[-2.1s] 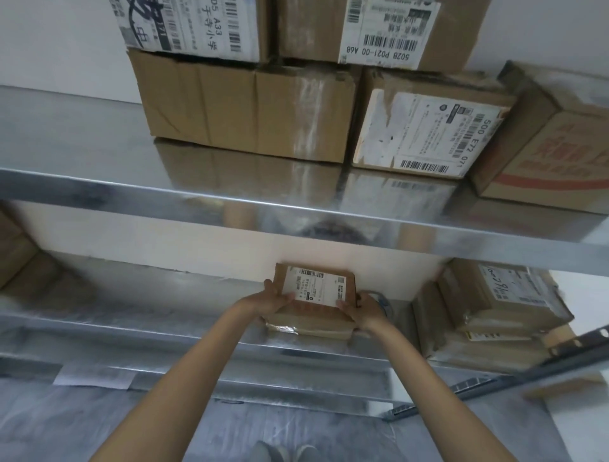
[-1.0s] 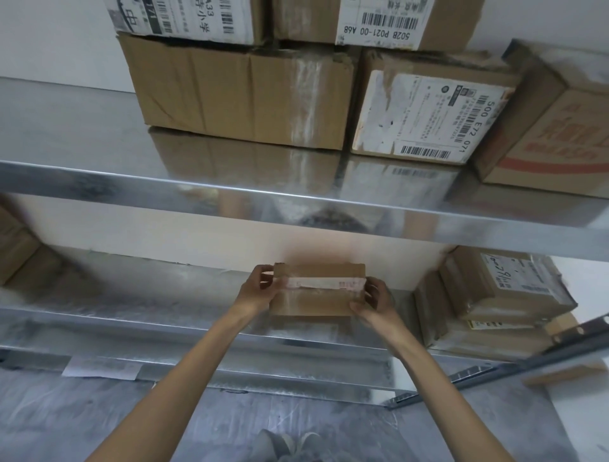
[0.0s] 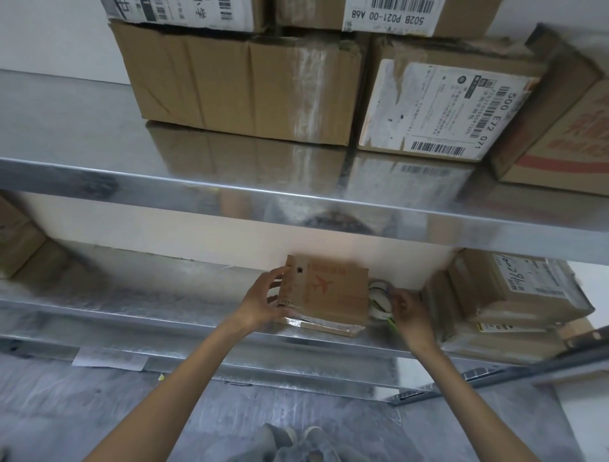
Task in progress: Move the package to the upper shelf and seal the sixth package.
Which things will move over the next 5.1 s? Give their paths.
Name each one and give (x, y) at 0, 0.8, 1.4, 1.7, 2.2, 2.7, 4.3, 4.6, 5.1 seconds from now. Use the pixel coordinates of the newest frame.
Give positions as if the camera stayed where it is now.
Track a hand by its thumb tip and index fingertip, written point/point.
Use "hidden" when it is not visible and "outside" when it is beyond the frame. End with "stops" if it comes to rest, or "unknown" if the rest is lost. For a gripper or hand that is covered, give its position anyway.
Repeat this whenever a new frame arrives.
small cardboard box with white label: (324, 294) (327, 291) (310, 303) stops
roll of clear tape: (381, 299) (389, 297) (376, 268) (340, 270) (318, 281) (335, 278) (319, 279) (306, 287) (297, 301)
left hand: (301, 314)/(289, 269) (294, 308)/(301, 266) (324, 289)/(304, 244) (342, 266)/(337, 252) (319, 244)/(319, 248) (322, 256)/(321, 256) (315, 248)/(319, 244) unknown
right hand: (391, 298)/(388, 293) (390, 306)/(388, 304) (376, 275)/(374, 273) (341, 273)/(340, 268) (328, 271)/(318, 270) (329, 281)/(330, 263) (327, 269)/(320, 276) (309, 286)/(299, 295) (309, 288)/(294, 317)

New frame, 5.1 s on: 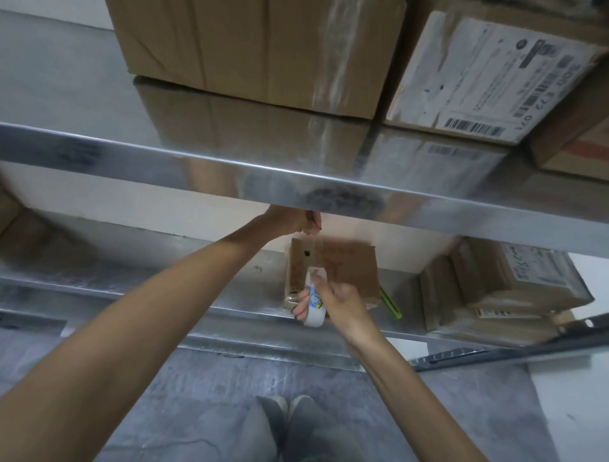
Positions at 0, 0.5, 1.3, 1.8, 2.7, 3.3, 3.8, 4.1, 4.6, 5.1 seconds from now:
small cardboard box with white label: (335, 271) (335, 271) (335, 271) (335, 271) (336, 283) (343, 286) (342, 285) (340, 284) (339, 284) (336, 275)
roll of clear tape: (315, 296) (310, 318) (312, 322) (316, 333) (315, 337) (325, 314) (317, 345) (312, 341) (311, 342) (317, 328)
right hand: (313, 272)/(298, 302) (306, 290)/(293, 317) (306, 291)/(295, 316) (311, 299)/(300, 325) (309, 312)/(296, 328) (323, 294)/(304, 314) (317, 308)/(309, 341) (312, 306)/(302, 341) (310, 304)/(302, 345) (313, 290)/(308, 328)

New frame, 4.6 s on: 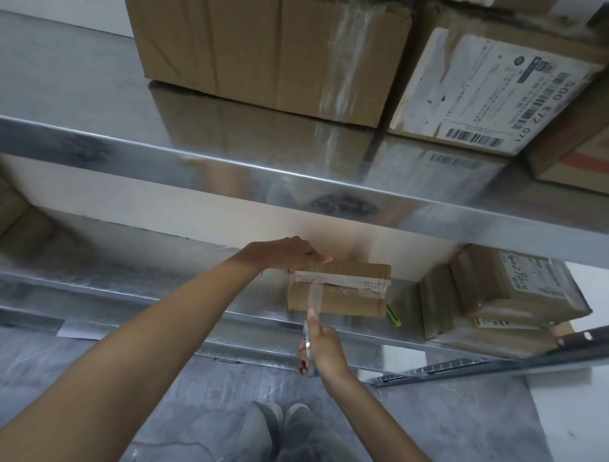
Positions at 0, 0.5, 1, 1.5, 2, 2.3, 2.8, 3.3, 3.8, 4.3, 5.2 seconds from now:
roll of clear tape: (309, 347) (316, 332) (315, 331) (322, 323) (318, 340) (309, 369) (307, 356) (312, 351) (317, 341) (317, 315) (309, 327)
left hand: (333, 258)/(308, 269) (325, 249)/(301, 258) (329, 277)/(327, 244) (333, 287)/(322, 244) (330, 263)/(329, 255) (330, 257)/(332, 257) (322, 254)/(312, 272) (324, 283)/(312, 256) (328, 295)/(319, 253) (325, 254)/(328, 260) (317, 235)/(307, 246)
right hand: (310, 308)/(301, 349) (313, 294)/(307, 332) (311, 292)/(306, 329) (320, 315)/(298, 334) (315, 311)/(299, 344) (304, 329)/(293, 376) (301, 321)/(294, 364) (303, 317)/(299, 358) (309, 320)/(302, 347) (319, 290)/(302, 316) (312, 297)/(298, 326)

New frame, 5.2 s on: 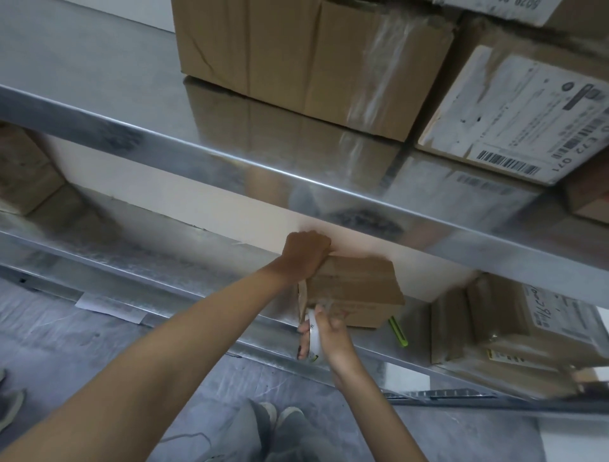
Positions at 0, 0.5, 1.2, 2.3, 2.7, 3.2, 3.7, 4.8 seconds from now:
roll of clear tape: (312, 334) (314, 340) (312, 341) (319, 335) (304, 330) (302, 326) (305, 325) (303, 331)
green utility knife: (398, 331) (398, 331) (398, 331) (398, 331) (398, 331) (406, 314) (415, 295) (338, 275)
left hand: (331, 242)/(320, 252) (345, 255)/(330, 262) (307, 278)/(292, 278) (323, 314)/(321, 311) (312, 303)/(311, 302) (305, 299)/(309, 297) (307, 297)/(309, 295) (307, 298)/(308, 301)
right hand: (319, 304)/(300, 332) (318, 324)/(301, 350) (313, 319)/(299, 344) (337, 287)/(330, 266) (328, 280)/(336, 260) (394, 309)/(400, 308) (415, 291)/(400, 301) (325, 273)/(331, 284)

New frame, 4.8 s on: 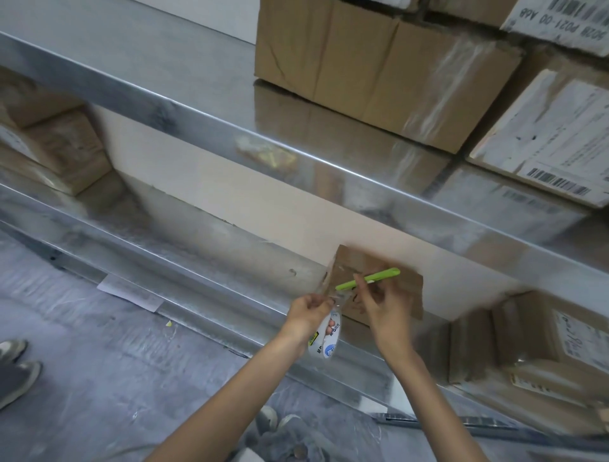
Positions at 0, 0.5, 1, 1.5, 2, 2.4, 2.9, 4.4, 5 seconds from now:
small cardboard box with white label: (374, 286) (374, 286) (374, 286) (376, 286) (378, 288) (388, 289) stops
roll of clear tape: (324, 332) (325, 331) (323, 331) (319, 327) (324, 324) (359, 320) (364, 310) (381, 259) (400, 274)
green utility knife: (368, 279) (361, 282) (365, 291) (346, 272) (388, 258) (461, 289) (444, 346) stops
left hand: (332, 300)/(332, 303) (331, 300)/(331, 301) (330, 297)/(329, 301) (335, 291)/(324, 301) (335, 289)/(336, 298) (362, 286)/(369, 297) (366, 281)/(373, 288) (391, 264)/(393, 262) (389, 262)/(415, 270)
right hand: (355, 276)/(359, 287) (347, 280)/(353, 289) (353, 292)/(361, 304) (335, 282)/(343, 262) (388, 269)/(376, 256) (447, 297)/(437, 304) (449, 296)/(435, 291) (395, 265)/(395, 269) (382, 290)/(397, 270)

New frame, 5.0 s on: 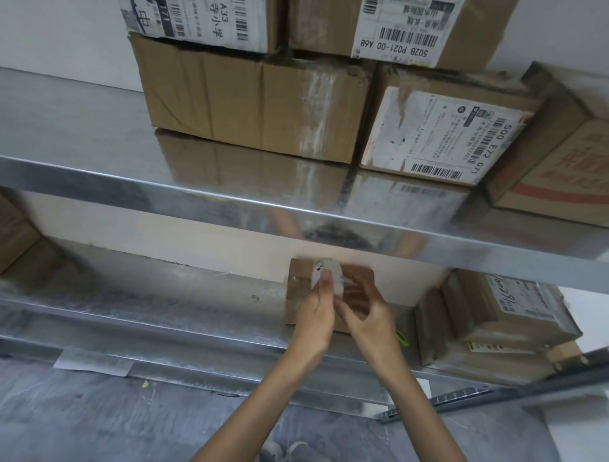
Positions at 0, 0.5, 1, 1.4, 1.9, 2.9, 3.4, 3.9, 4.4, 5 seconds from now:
small cardboard box with white label: (329, 295) (329, 295) (330, 296) (332, 295) (331, 291) (334, 309) (320, 314) (323, 312) (323, 307) (326, 312)
roll of clear tape: (328, 281) (391, 280) (394, 316) (386, 318) stops
left hand: (328, 269)/(353, 272) (314, 257)/(335, 273) (303, 300)/(309, 286) (299, 308)/(298, 291) (299, 286)/(293, 280) (296, 285)/(296, 281) (302, 335)/(279, 274) (309, 340)/(285, 275) (307, 316)/(278, 284) (312, 340)/(292, 292)
right hand: (331, 297)/(340, 274) (386, 280)/(391, 276) (386, 324)/(386, 316) (388, 298)/(387, 296) (312, 308)/(301, 275) (306, 348)/(308, 291) (296, 384)/(299, 317) (299, 348)/(297, 273) (288, 359)/(301, 280) (293, 327)/(291, 279)

